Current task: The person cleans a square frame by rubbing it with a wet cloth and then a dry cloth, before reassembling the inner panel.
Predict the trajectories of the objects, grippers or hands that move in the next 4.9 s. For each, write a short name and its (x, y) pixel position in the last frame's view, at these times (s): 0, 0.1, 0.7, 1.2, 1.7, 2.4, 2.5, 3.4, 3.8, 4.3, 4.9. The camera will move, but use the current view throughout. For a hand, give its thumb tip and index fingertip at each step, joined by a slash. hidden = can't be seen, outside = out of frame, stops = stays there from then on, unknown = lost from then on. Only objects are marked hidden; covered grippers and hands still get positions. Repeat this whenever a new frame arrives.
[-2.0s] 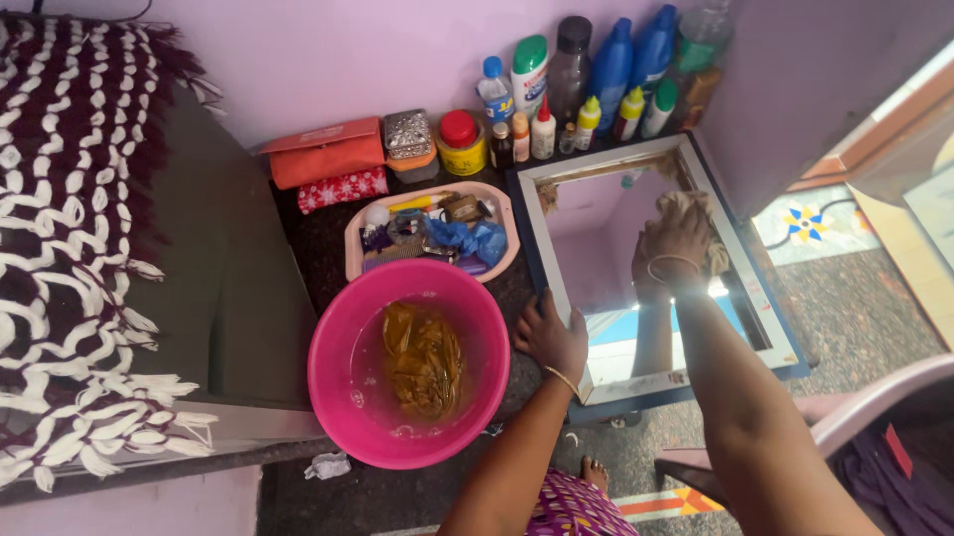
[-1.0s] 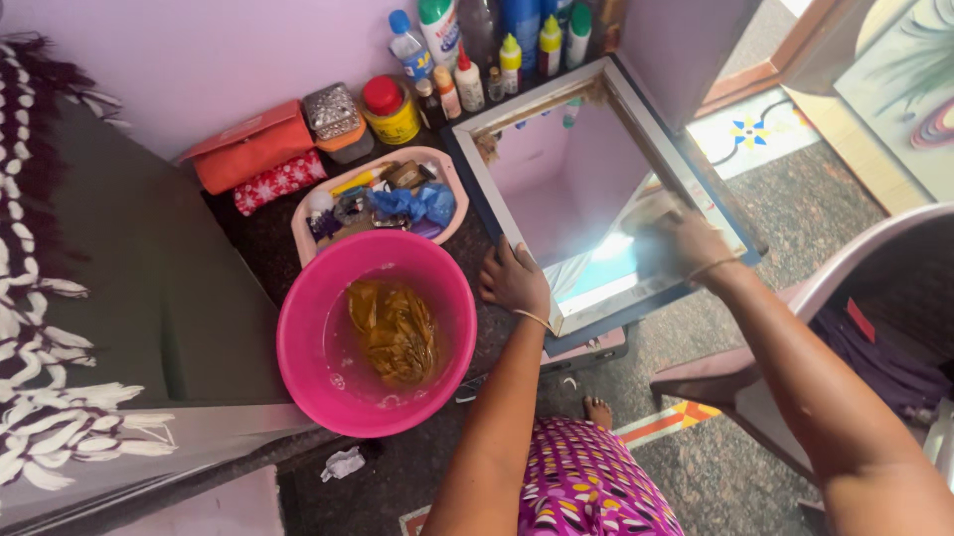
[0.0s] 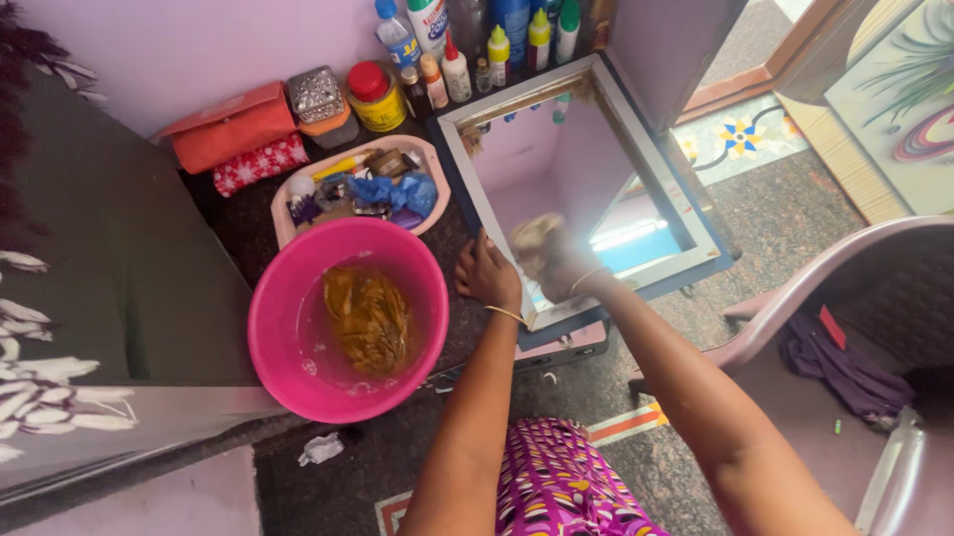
beige cloth: (538, 244) (543, 273) (445, 261) (340, 191) (337, 181) stops
wooden frame with silver front: (574, 194) (574, 194) (574, 194) (574, 194) (574, 194) (571, 202) (574, 211) (574, 218) (574, 221) (577, 216) (566, 168)
mirror panel with dark blue back: (568, 194) (568, 194) (568, 194) (568, 194) (568, 194) (567, 203) (571, 212) (569, 219) (570, 220) (572, 219) (554, 188)
left hand: (492, 244)/(484, 230) (490, 244)/(483, 232) (434, 289)/(416, 275) (313, 206)/(289, 191) (536, 300)/(500, 281) (518, 324)/(502, 330) (516, 327)/(516, 341) (525, 325)/(521, 318) (524, 325)/(525, 322) (529, 312)/(536, 306) (531, 261)/(521, 238)
right hand: (546, 252)/(537, 219) (545, 293)/(532, 278) (497, 254)/(481, 222) (555, 289)/(554, 274) (668, 270)/(730, 277) (631, 289)/(636, 287) (635, 304)/(638, 300) (624, 325)/(635, 295) (612, 319)/(602, 302) (621, 306)/(603, 292) (603, 306)/(607, 275)

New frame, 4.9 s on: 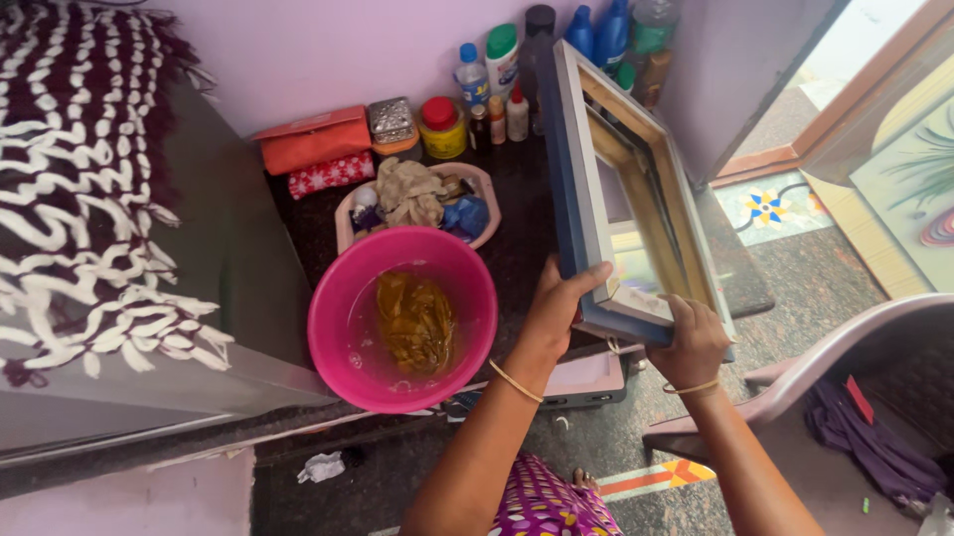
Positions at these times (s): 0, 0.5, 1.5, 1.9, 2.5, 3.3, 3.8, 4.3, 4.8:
wooden frame with silver front: (634, 198) (738, 190) (696, 280) (684, 306) (656, 312) (647, 308) (654, 310) (678, 309) (671, 294)
mirror panel with dark blue back: (619, 216) (628, 203) (647, 175) (653, 201) (659, 215) (662, 212) (666, 211) hidden hidden
brown backing board: hidden (674, 210) (629, 292) (624, 312) (614, 312) (607, 309) (607, 309) (630, 309) (645, 307)
left hand: (604, 269)/(591, 253) (734, 269)/(731, 249) (689, 392)/(715, 361) (689, 425)/(714, 398) (592, 393)/(570, 356) (565, 363)/(516, 335) (558, 358)/(514, 332) (564, 336)/(530, 309) (575, 316)/(547, 289)
right hand: (658, 327)/(667, 295) (676, 323)/(704, 316) (681, 395)/(692, 378) (678, 425)/(673, 400) (653, 414)/(650, 397) (718, 389)/(718, 396) (690, 326)/(697, 314) (706, 356)/(717, 343) (719, 361)/(739, 353)

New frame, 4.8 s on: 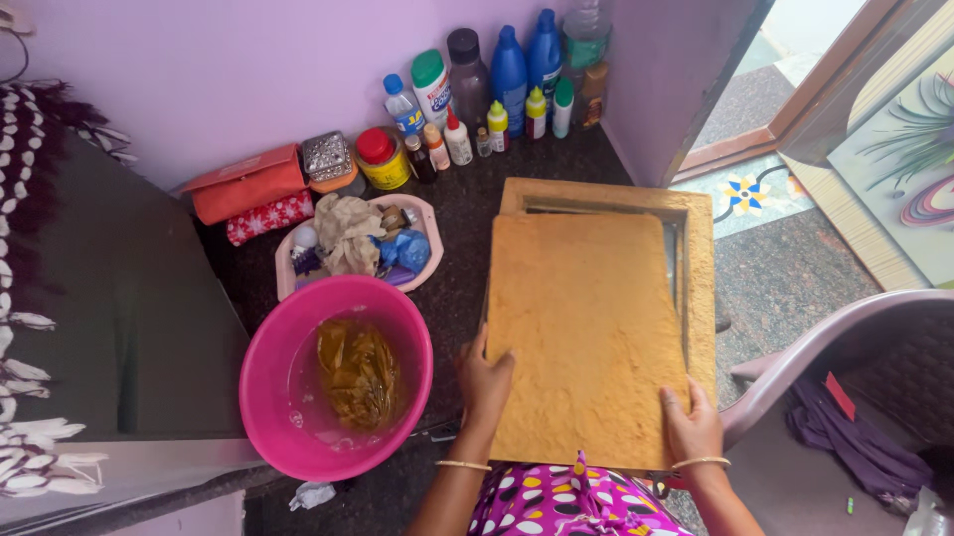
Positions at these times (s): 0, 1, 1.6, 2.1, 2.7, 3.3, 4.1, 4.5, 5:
wooden frame with silver front: (604, 328) (597, 313) (593, 318) (573, 333) (561, 319) (566, 307) (565, 314) (554, 295) (552, 290)
brown backing board: (584, 338) (602, 311) (595, 316) (573, 329) (561, 311) (566, 302) (567, 304) (558, 287) (554, 284)
left hand: (511, 355)/(483, 327) (561, 292)/(547, 268) (508, 320)/(473, 293) (501, 368)/(457, 345) (522, 387)/(466, 363) (571, 443)/(513, 402) (529, 435)/(498, 421) (524, 419)/(495, 402) (504, 388)/(494, 380)
right hand: (662, 390)/(684, 377) (682, 376)/(703, 364) (699, 356)/(715, 340) (671, 338)/(687, 318) (639, 292)/(644, 278) (653, 298)/(669, 298) (660, 303)/(661, 304) (653, 296)/(655, 295) (640, 290)/(656, 302)

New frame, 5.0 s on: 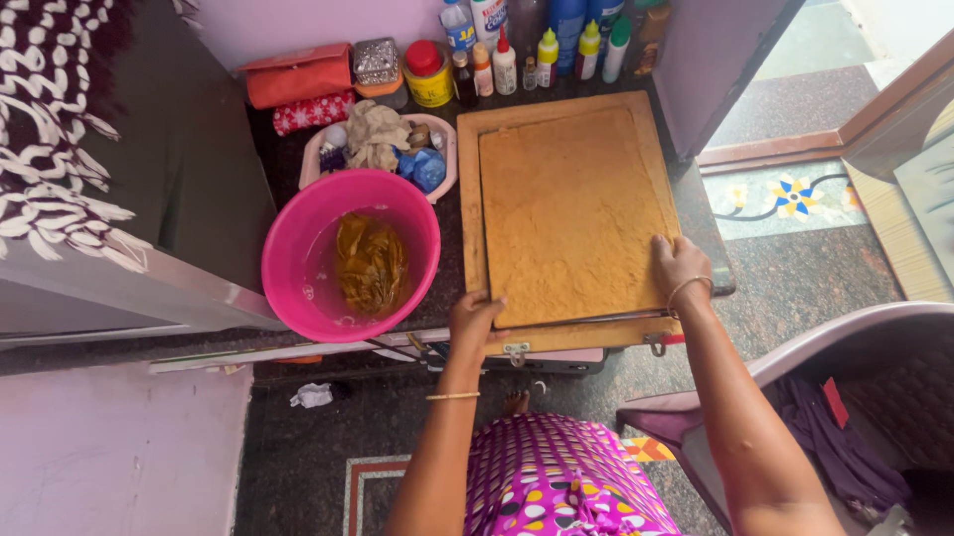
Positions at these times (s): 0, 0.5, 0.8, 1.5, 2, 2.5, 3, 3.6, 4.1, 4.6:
mirror panel with dark blue back: hidden hidden hidden (588, 283) (580, 220) (579, 217) (569, 218) (579, 224) (579, 220) (579, 212)
brown backing board: (574, 217) (578, 222) (573, 224) (591, 191) (433, 185) (385, 178) (387, 170) stops
left hand: (503, 299)/(496, 293) (508, 310)/(497, 289) (495, 294)/(497, 290) (470, 282)/(493, 283) (494, 297)/(492, 289) (502, 296)/(492, 281) (504, 289)/(489, 284) (499, 293)/(494, 286) (492, 277)/(490, 274) (500, 273)/(492, 267)
right hand: (657, 236)/(670, 254) (665, 245)/(674, 249) (662, 241)/(674, 243) (686, 205)/(677, 206) (526, 189)/(532, 187) (467, 179)/(472, 182) (641, 235)/(664, 221) (672, 256)/(673, 270) (675, 265)/(667, 272) (670, 249)/(673, 257)

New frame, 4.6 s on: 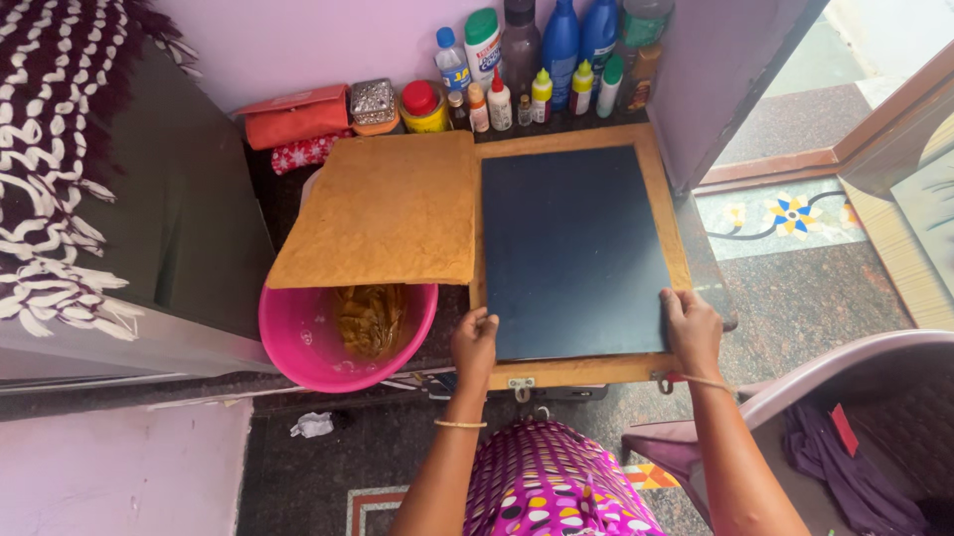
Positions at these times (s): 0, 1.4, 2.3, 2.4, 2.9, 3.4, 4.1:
left hand: (495, 316)/(487, 308) (535, 343)/(517, 302) (496, 329)/(491, 315) (496, 326)/(493, 313) (491, 325)/(488, 317) (505, 329)/(499, 316) (502, 320)/(491, 306)
right hand: (666, 291)/(670, 297) (673, 281)/(682, 284) (673, 275)/(673, 271) (672, 283)/(672, 278) (668, 281)/(669, 275) (682, 271)/(685, 262) (661, 266)/(670, 265)

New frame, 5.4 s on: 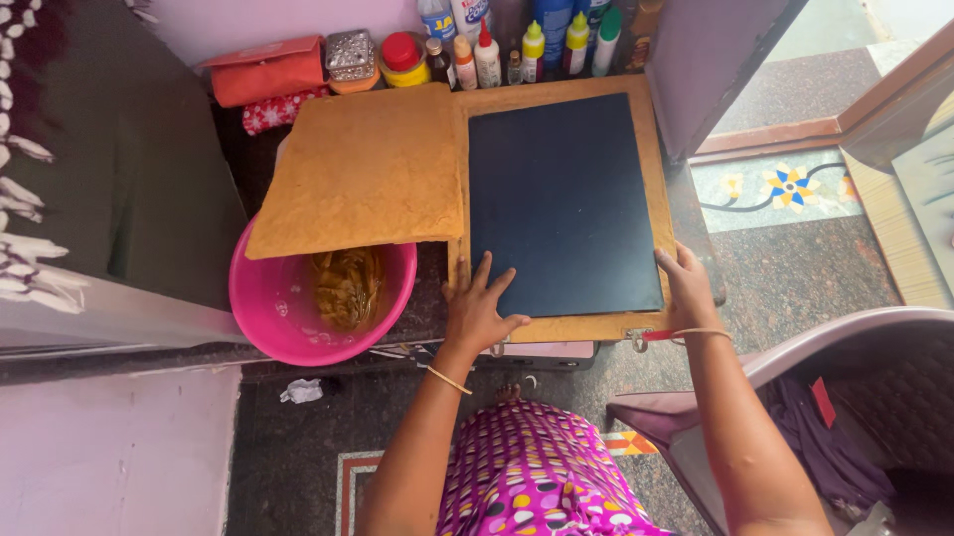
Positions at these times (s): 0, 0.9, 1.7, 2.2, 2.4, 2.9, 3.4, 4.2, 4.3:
left hand: (523, 325)/(507, 274) (548, 321)/(503, 271) (443, 272)/(442, 247) (470, 308)/(469, 311) (463, 300)/(467, 283) (476, 291)/(468, 277) (492, 292)/(493, 282) (475, 284)/(465, 268) (472, 285)/(463, 269)
right hand: (652, 252)/(653, 238) (645, 279)/(661, 253) (637, 224)/(654, 231) (660, 212)/(651, 208) (658, 222)/(649, 220) (647, 219)/(637, 216) (660, 212)/(669, 212) (650, 221)/(653, 221) (648, 223)/(653, 217)

